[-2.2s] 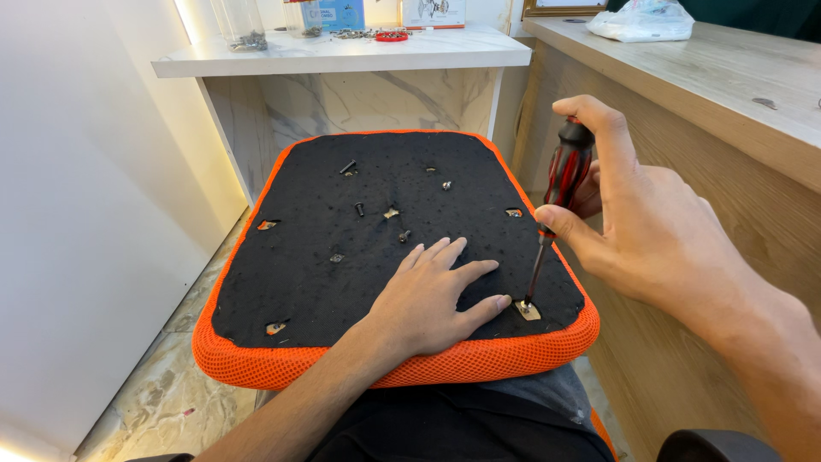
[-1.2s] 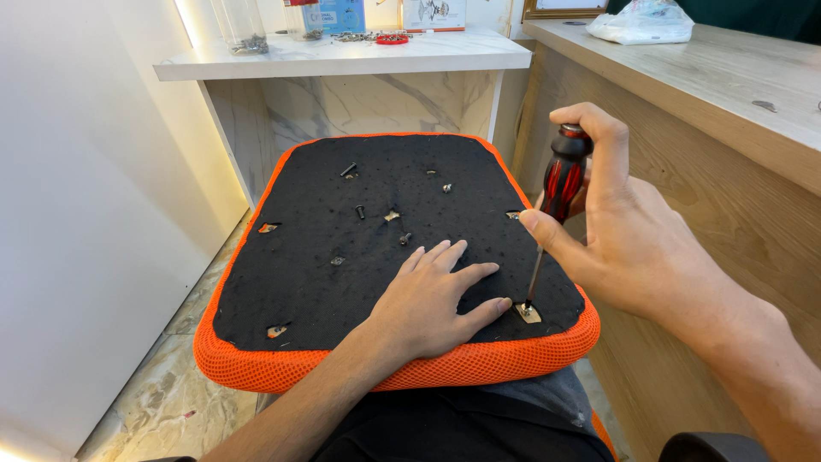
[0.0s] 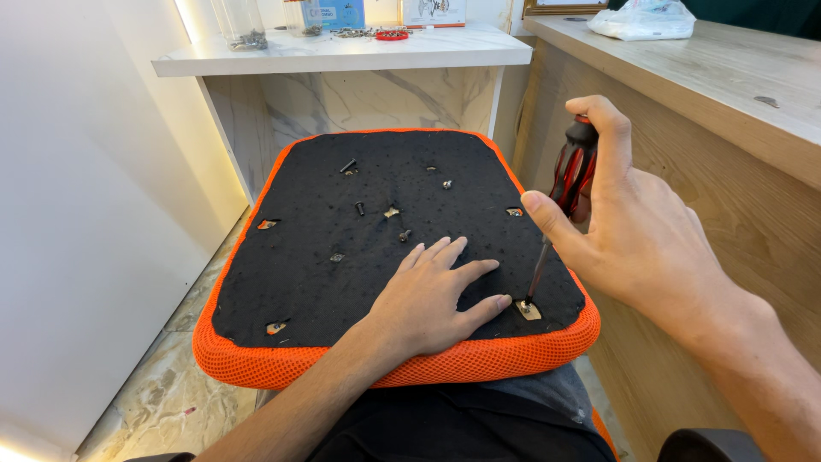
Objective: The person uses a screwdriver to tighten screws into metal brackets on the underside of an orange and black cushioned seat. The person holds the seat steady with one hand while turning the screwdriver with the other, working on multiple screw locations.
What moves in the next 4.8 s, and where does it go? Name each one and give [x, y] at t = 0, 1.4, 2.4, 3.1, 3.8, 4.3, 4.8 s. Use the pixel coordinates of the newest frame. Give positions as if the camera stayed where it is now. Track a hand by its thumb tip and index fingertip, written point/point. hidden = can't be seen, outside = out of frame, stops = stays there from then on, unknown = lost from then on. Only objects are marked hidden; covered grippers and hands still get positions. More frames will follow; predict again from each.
right hand: [537, 204]/[590, 107] [539, 208]/[570, 105] [550, 204]/[591, 110] [538, 213]/[578, 119] [532, 220]/[568, 113] [529, 221]/[571, 119] [525, 212]/[569, 116]

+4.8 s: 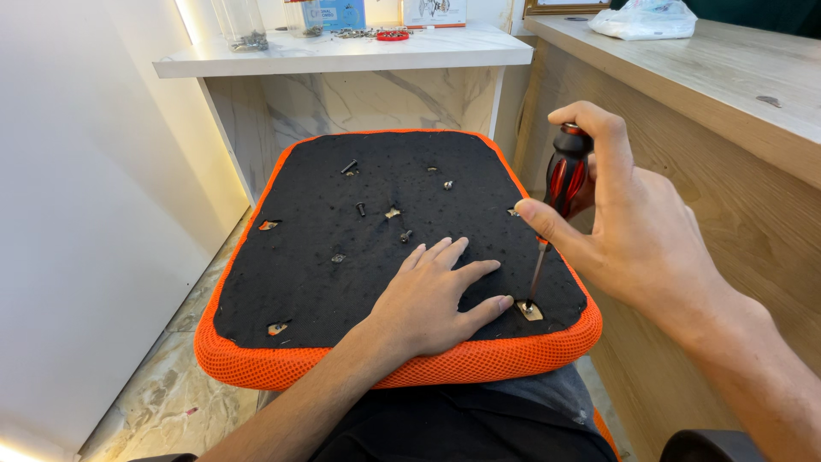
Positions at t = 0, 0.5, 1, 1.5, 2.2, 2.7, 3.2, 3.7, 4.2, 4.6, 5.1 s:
right hand: [525, 212]/[569, 115] [540, 215]/[575, 111] [538, 218]/[565, 115] [534, 214]/[569, 120] [541, 211]/[577, 113] [544, 207]/[580, 120] [536, 206]/[558, 114] [532, 206]/[553, 113] [530, 217]/[563, 118] stops

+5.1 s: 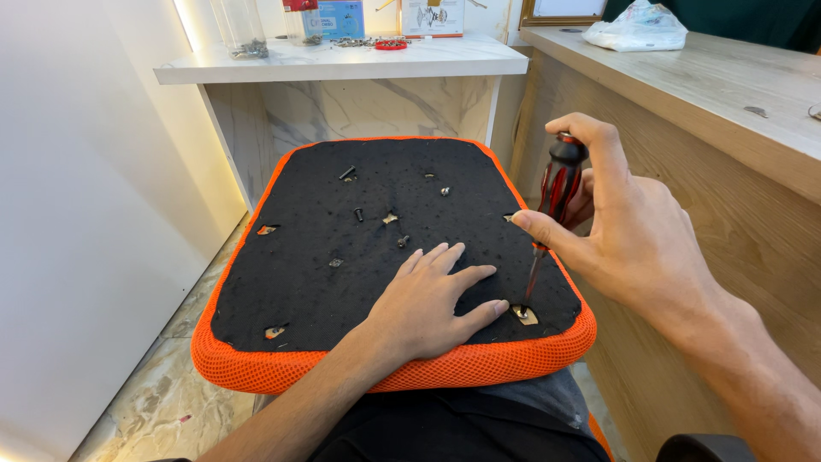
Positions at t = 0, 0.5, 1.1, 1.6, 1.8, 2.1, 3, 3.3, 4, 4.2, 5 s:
red and black screwdriver: [553, 205] [537, 207] [540, 204] [540, 203] [513, 204] [541, 203] [557, 202] [553, 199] [551, 201] [563, 204] [551, 200]
left hand: [501, 309]/[487, 272] [506, 330]/[512, 304] [509, 332]/[510, 310] [508, 331]/[513, 310] [507, 332]/[509, 315] [508, 330]/[512, 311] [496, 309]/[486, 275] stops
right hand: [528, 221]/[567, 136] [509, 226]/[539, 136] [515, 213]/[536, 125] [550, 185]/[514, 173] [527, 209]/[493, 210] [548, 200]/[508, 206] [583, 190]/[526, 193] [561, 194]/[526, 194] [564, 198]/[534, 197] [580, 187]/[531, 189] [562, 193]/[534, 204]

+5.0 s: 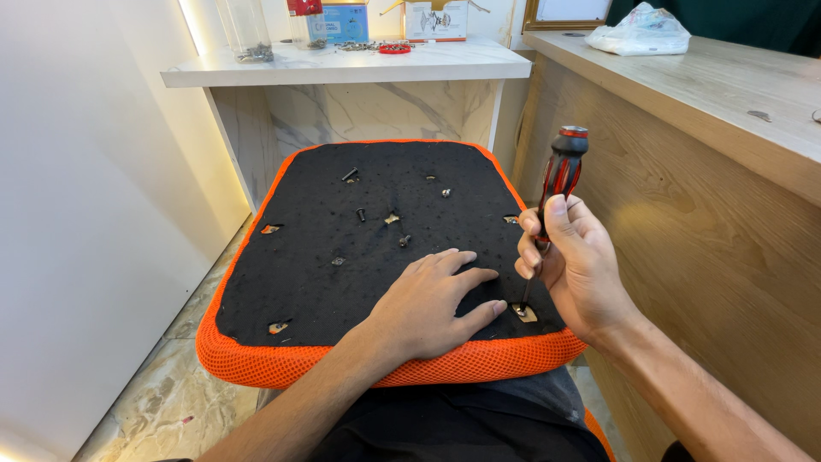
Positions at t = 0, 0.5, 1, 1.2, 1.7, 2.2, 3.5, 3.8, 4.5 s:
red and black screwdriver: [554, 201] [550, 203] [553, 205] [544, 208] [542, 206] [541, 208] [536, 208] [521, 216] [546, 205]
right hand: [566, 194]/[538, 205] [565, 193]/[519, 199] [564, 198]/[523, 201] [570, 199]/[520, 201] [561, 202]/[523, 205] [553, 209]/[523, 207] [561, 202]/[509, 203] [508, 230]/[509, 221] [545, 210]/[525, 198]

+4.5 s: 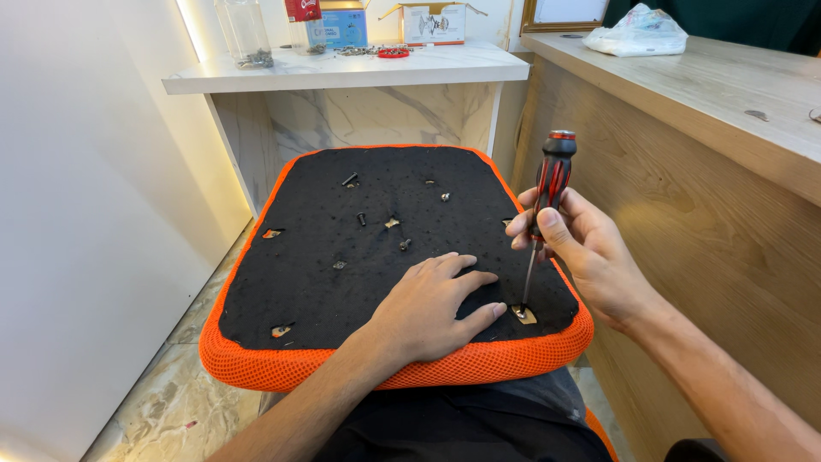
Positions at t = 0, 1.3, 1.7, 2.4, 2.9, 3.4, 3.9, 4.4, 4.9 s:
red and black screwdriver: [545, 205] [531, 209] [571, 211] [583, 212] [553, 220] [545, 214] stops
left hand: [497, 312]/[488, 280] [497, 312]/[486, 282] [497, 312]/[488, 280] [498, 314]/[500, 295] [506, 329]/[512, 312] stops
right hand: [544, 210]/[524, 199] [515, 237]/[520, 218] [589, 195]/[543, 199] [566, 207]/[589, 142] [543, 229]/[547, 153] [522, 219]/[548, 146] [531, 222]/[561, 148] [522, 226]/[553, 148] [525, 227]/[556, 140]

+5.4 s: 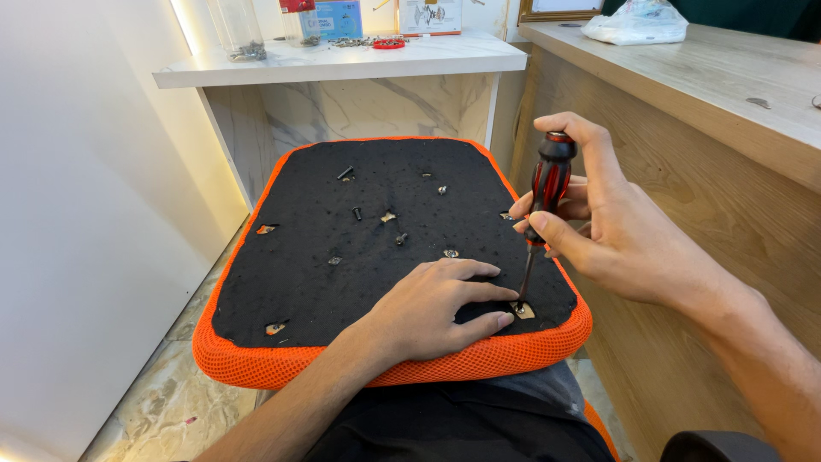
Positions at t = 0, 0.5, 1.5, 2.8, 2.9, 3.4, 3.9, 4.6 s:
red and black screwdriver: [544, 203] [544, 203] [563, 199] [548, 197] [547, 198] [539, 198] [528, 200] [529, 201]
left hand: [505, 322]/[509, 299] [497, 309]/[491, 279] stops
right hand: [524, 212]/[538, 119] [523, 223]/[543, 122] [550, 186]/[576, 120] [554, 193]/[524, 195] [568, 190]/[520, 194] [568, 191]/[511, 195] [549, 197]/[504, 205] [558, 191]/[500, 203]

